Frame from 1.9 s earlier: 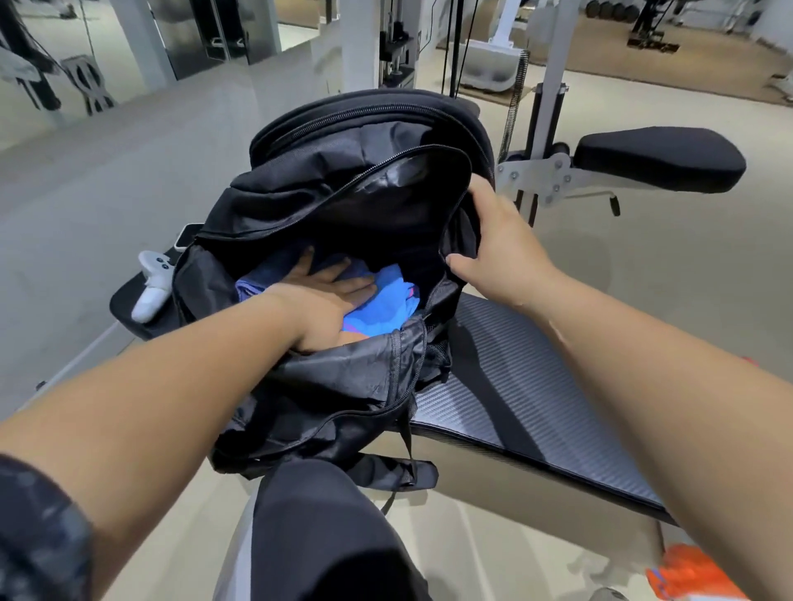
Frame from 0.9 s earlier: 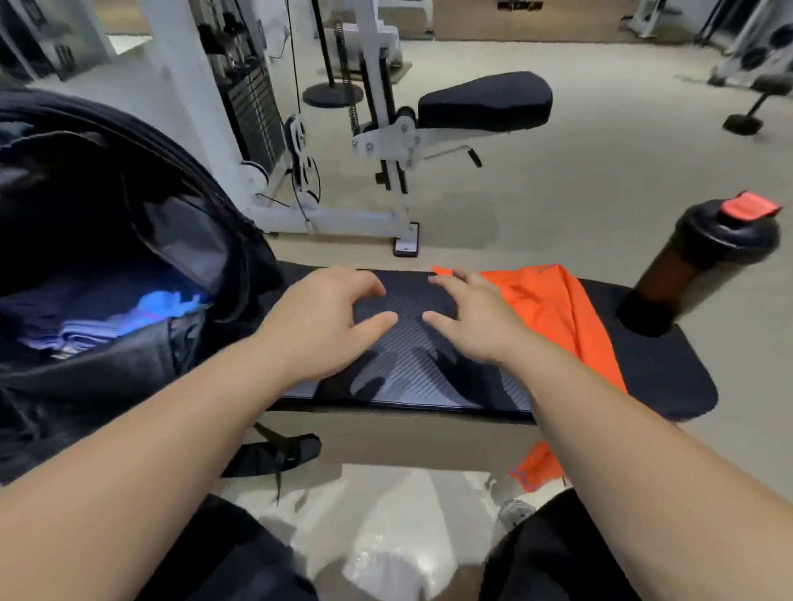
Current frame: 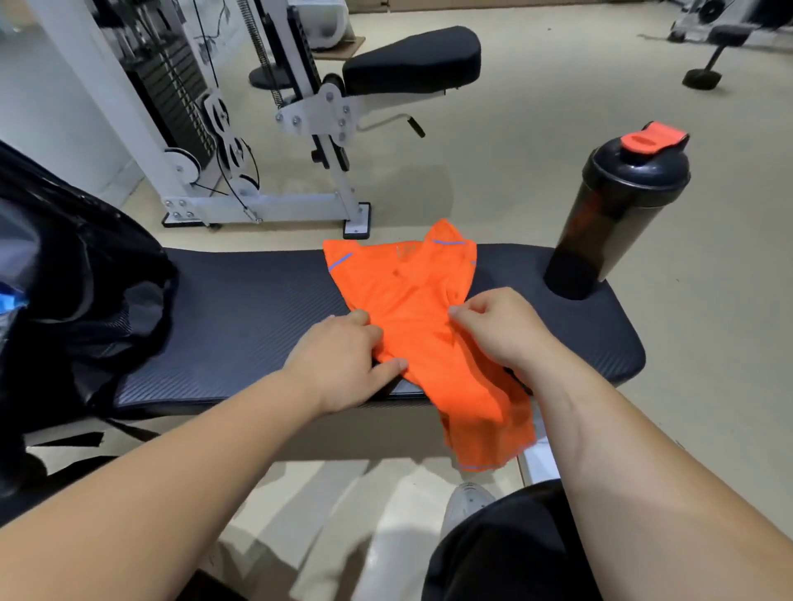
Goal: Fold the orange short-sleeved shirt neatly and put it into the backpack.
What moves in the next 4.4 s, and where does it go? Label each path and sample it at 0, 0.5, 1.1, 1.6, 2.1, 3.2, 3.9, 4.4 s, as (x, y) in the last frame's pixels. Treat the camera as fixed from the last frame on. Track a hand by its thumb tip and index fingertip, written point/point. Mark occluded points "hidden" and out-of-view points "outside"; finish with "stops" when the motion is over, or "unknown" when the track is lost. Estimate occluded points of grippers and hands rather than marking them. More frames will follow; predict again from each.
orange short-sleeved shirt: (428, 335) (358, 361) (360, 382) (356, 397) (353, 423) (351, 439) (354, 374) (364, 342)
left hand: (405, 361)/(370, 362) (326, 386)/(316, 336) (293, 351)/(275, 296) (278, 366)/(299, 326) (262, 392)/(238, 392) (230, 378)/(209, 370) (253, 303)/(246, 288) (291, 254)/(277, 233)
right hand: (452, 307)/(462, 333) (387, 351)/(395, 345) (396, 324)/(405, 309) (395, 328)/(399, 329) (442, 358)/(433, 362) (471, 322)/(520, 342) (465, 295)/(471, 284) (429, 257)/(434, 220)

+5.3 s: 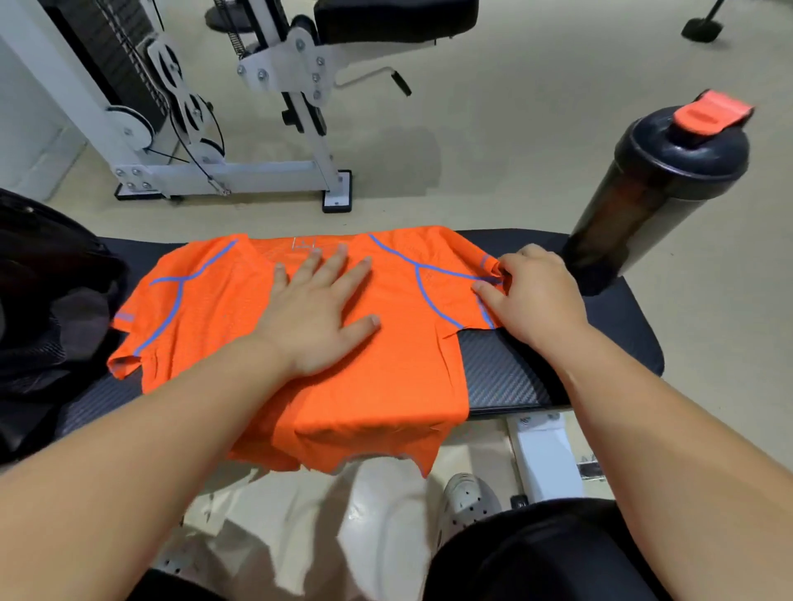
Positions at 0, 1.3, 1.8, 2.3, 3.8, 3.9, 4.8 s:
orange short-sleeved shirt: (359, 353) (319, 350) (394, 346) (365, 364) (374, 340) (373, 340) (398, 349)
left hand: (379, 316)/(366, 253) (311, 359)/(293, 292) (389, 342)/(366, 282) (201, 293)/(181, 280) (199, 289)/(192, 260) (197, 286)/(189, 256) (280, 253)/(302, 194)
right hand: (480, 283)/(500, 278) (333, 306)/(363, 250) (425, 293)/(449, 240) (286, 304)/(309, 241) (270, 328)/(285, 273) (270, 328)/(285, 273) (303, 326)/(315, 270)

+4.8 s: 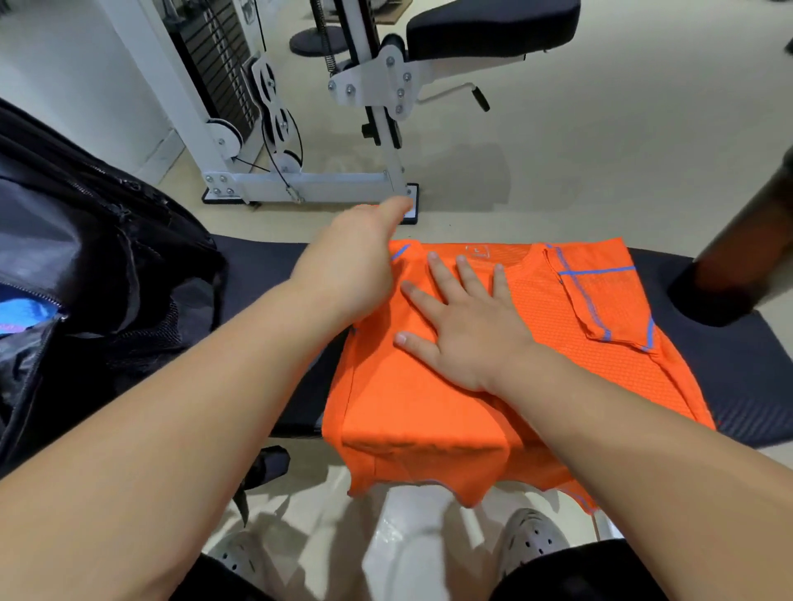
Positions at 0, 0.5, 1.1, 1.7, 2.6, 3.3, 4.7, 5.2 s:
orange short-sleeved shirt: (496, 366) (481, 368) (451, 387) (444, 392) (443, 383) (452, 328) (458, 371) (466, 319)
left hand: (382, 256)/(409, 198) (433, 301)/(410, 257) (388, 376)/(365, 314) (350, 340)/(334, 286) (343, 281)/(323, 282) (319, 187)/(317, 186) (339, 291)/(339, 294) (331, 163)/(343, 160)
right hand: (397, 332)/(407, 276) (511, 281)/(545, 237) (505, 339)/(528, 308) (557, 339)/(570, 276) (563, 302)/(569, 295) (584, 190)/(601, 175) (563, 292)/(565, 293) (584, 165)/(585, 163)

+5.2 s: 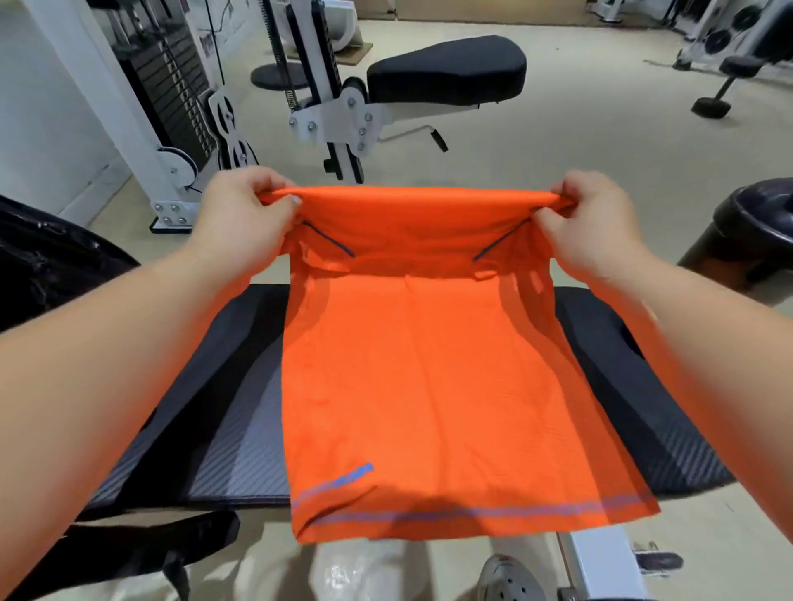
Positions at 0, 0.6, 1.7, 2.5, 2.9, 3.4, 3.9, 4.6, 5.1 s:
orange short-sleeved shirt: (434, 366) (441, 405) (397, 409) (425, 395) (419, 396) (405, 355) (404, 382) (388, 373) (382, 373)
left hand: (291, 205)/(303, 204) (311, 395)/(305, 371) (244, 411)/(233, 423) (320, 309)/(326, 282) (318, 298)/(315, 299) (278, 306)/(285, 305) (288, 411)/(266, 414) (321, 389)/(304, 327) (286, 373)/(262, 316)
right hand: (541, 213)/(542, 212) (526, 401)/(540, 377) (377, 416)/(395, 376) (523, 319)/(518, 293) (515, 304)/(515, 306) (536, 308)/(552, 314) (510, 424)/(529, 397) (447, 361)/(470, 311) (372, 358)/(395, 298)

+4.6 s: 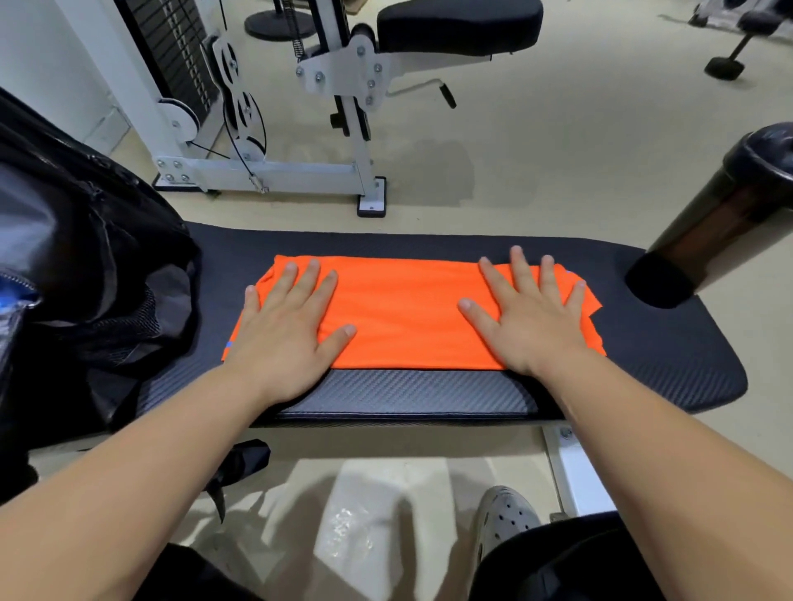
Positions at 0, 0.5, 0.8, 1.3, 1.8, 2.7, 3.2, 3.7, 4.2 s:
orange short-sleeved shirt: (409, 312) (405, 311) (418, 312) (427, 313) (424, 313) (395, 302) (450, 307) (454, 303) (424, 312)
left hand: (350, 323)/(329, 270) (317, 309)/(290, 258) (310, 322)/(304, 269) (304, 313)/(316, 279) (306, 317)/(314, 288) (321, 244)/(348, 196) (514, 309)/(520, 292) (509, 312)/(491, 256) (484, 361)/(484, 297)
right hand: (464, 302)/(485, 258) (399, 294)/(417, 241) (371, 317)/(388, 264) (372, 317)/(392, 263) (385, 317)/(408, 266) (438, 252)/(441, 231) (524, 274)/(504, 264) (524, 278)/(532, 236) (484, 297)/(475, 286)

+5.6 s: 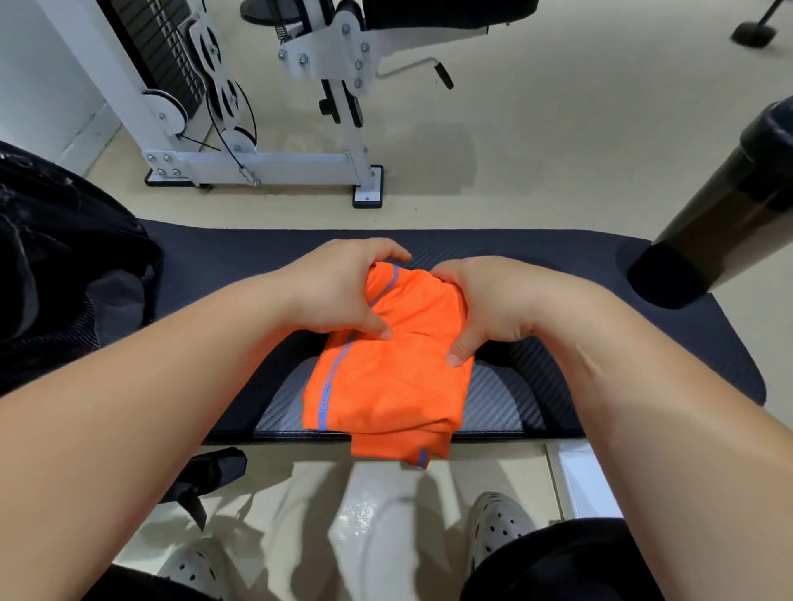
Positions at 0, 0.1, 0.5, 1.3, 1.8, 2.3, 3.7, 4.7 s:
orange short-sleeved shirt: (394, 362) (397, 338) (410, 292) (413, 301) (412, 349) (410, 370) outside (78, 428)
black backpack: (68, 260) (68, 260) (68, 260) (68, 260) (68, 260) (68, 260) (68, 260) (32, 221)
left hand: (386, 339)/(407, 258) (390, 310)/(387, 267) (371, 284)/(368, 267) (428, 302)/(416, 248) (413, 355)/(399, 273) (410, 389)/(422, 327) outside (64, 457)/(41, 348)
right hand: (452, 370)/(434, 298) (451, 324)/(444, 276) (462, 294)/(442, 270) (442, 256)/(452, 224) (425, 322)/(424, 253) (415, 334)/(454, 319) outside outside

